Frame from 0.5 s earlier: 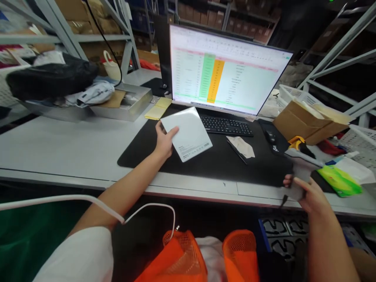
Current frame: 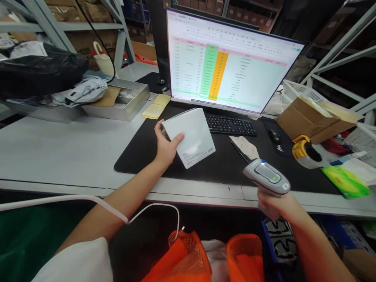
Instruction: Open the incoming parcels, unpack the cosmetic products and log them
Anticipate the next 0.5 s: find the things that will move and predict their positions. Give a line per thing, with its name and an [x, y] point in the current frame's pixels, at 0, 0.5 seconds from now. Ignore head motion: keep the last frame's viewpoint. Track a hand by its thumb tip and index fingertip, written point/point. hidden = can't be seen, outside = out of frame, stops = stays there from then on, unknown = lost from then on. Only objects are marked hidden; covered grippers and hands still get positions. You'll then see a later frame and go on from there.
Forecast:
grey barcode scanner: [267, 179] [295, 162]
right hand: [258, 195]/[262, 201] [292, 159]/[295, 166]

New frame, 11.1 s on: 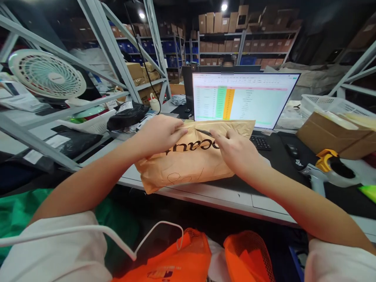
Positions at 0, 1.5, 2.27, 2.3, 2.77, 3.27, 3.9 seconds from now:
yellow printed mailer bag: [194, 155] [179, 168] [173, 175] [173, 176] [202, 197] [196, 179] [179, 176]
slim black utility knife: [207, 133] [261, 163] stops
white and yellow beauty pouch: hidden hidden hidden hidden [213, 178] [213, 178] [195, 171]
left hand: [185, 131]/[174, 137] [184, 121]/[172, 128] [188, 156]/[172, 157] [188, 155]/[171, 156] [197, 207]/[179, 197] [158, 151]/[150, 157] [208, 155]/[201, 153]
right hand: [225, 143]/[212, 130] [219, 174]/[227, 182] [219, 159]/[221, 168] [217, 159]/[217, 166] [200, 214]/[218, 209] [239, 203]/[254, 211] [222, 151]/[219, 150]

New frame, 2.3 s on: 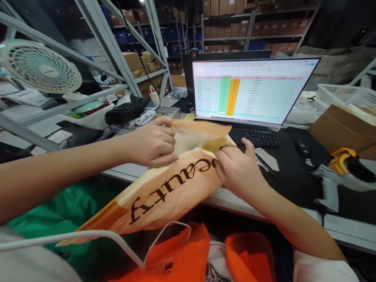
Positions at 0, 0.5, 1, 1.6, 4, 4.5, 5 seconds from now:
yellow printed mailer bag: [164, 182] [196, 206] [191, 184] [175, 177] [235, 178] [310, 250] outside
white and yellow beauty pouch: hidden [209, 184] [209, 184] [189, 176] hidden hidden hidden
left hand: [181, 158]/[163, 159] [188, 220]/[170, 206] [149, 153]/[143, 158] [207, 155]/[199, 152] unknown
right hand: [215, 163]/[215, 169] [192, 228]/[214, 219] [237, 215]/[254, 223] [222, 152]/[219, 149] [273, 216]/[271, 213] unknown

